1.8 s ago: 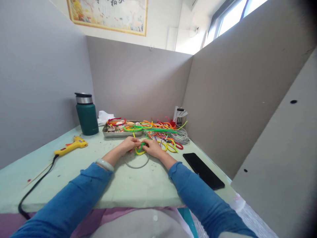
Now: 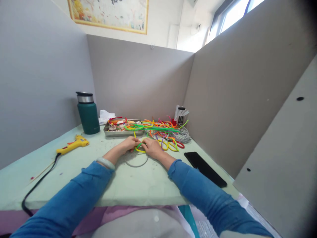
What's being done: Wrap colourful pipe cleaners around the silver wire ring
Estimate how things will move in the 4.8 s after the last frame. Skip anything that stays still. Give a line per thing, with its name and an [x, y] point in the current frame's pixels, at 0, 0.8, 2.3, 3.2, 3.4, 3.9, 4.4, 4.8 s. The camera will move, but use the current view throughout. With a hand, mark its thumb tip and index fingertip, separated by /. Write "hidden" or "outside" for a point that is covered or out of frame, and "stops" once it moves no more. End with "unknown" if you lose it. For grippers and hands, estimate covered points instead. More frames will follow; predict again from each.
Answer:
silver wire ring: [136, 155] [137, 155] [137, 155] [138, 150] [136, 156] [135, 158] [136, 149] [136, 147]
green pipe cleaner: [140, 145] [140, 144] [140, 139] [140, 135] [139, 135] [141, 138] [139, 136] [137, 135]
yellow pipe cleaner: [137, 149] [137, 148] [137, 149] [139, 147] [138, 148] [143, 151] [147, 147] [150, 150]
left hand: [144, 143]/[139, 146] [144, 144]/[141, 146] [144, 136]/[140, 144] [144, 137]/[142, 141] [143, 136]/[140, 142] [144, 141]/[143, 146] [143, 137]/[142, 140] [141, 135]/[140, 138]
right hand: [142, 145]/[143, 145] [142, 143]/[144, 145] [143, 141]/[145, 146] [150, 134]/[146, 138] [143, 144]/[140, 134] [145, 141]/[141, 139] [154, 136]/[150, 132] [142, 147]/[143, 147]

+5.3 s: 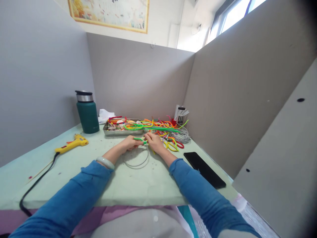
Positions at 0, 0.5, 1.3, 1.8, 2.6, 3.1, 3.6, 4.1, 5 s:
left hand: [145, 142]/[140, 146] [142, 141]/[137, 144] [140, 141]/[137, 145] [141, 140]/[139, 142] [141, 140]/[137, 142] [141, 138]/[137, 141] [141, 139]/[137, 142] [141, 139]/[138, 142] [139, 134]/[136, 131]
right hand: [147, 136]/[143, 138] [140, 138]/[140, 141] [142, 141]/[139, 141] [142, 142]/[140, 141] [142, 139]/[141, 142] [143, 136]/[143, 141] [142, 137]/[142, 143] [141, 138]/[141, 144] [143, 136]/[143, 142]

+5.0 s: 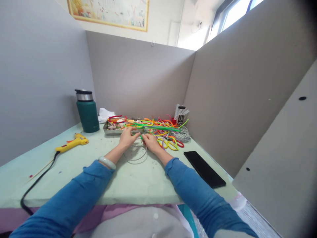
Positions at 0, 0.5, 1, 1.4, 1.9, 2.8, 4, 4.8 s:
left hand: [139, 133]/[136, 130] [141, 136]/[142, 137] [143, 137]/[140, 141] [142, 136]/[137, 141] [142, 135]/[138, 139] [141, 137]/[143, 135] [142, 139]/[140, 142] [144, 140]/[139, 143]

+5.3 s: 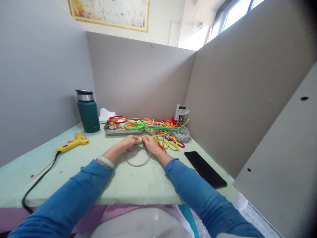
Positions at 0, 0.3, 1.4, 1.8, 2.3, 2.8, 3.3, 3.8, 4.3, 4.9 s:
green pipe cleaner: [139, 145] [140, 145] [140, 144] [139, 143] [139, 144] [140, 144] [141, 142] [140, 137] stops

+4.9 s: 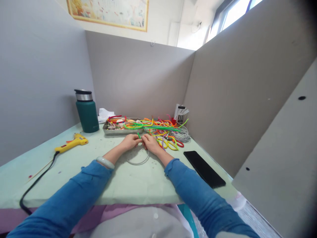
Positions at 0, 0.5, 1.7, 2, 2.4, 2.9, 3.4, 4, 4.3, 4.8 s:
left hand: [143, 140]/[138, 145] [143, 140]/[138, 144] [143, 139]/[140, 143] [142, 139]/[140, 143] [142, 138]/[139, 143] [141, 138]/[138, 140] stops

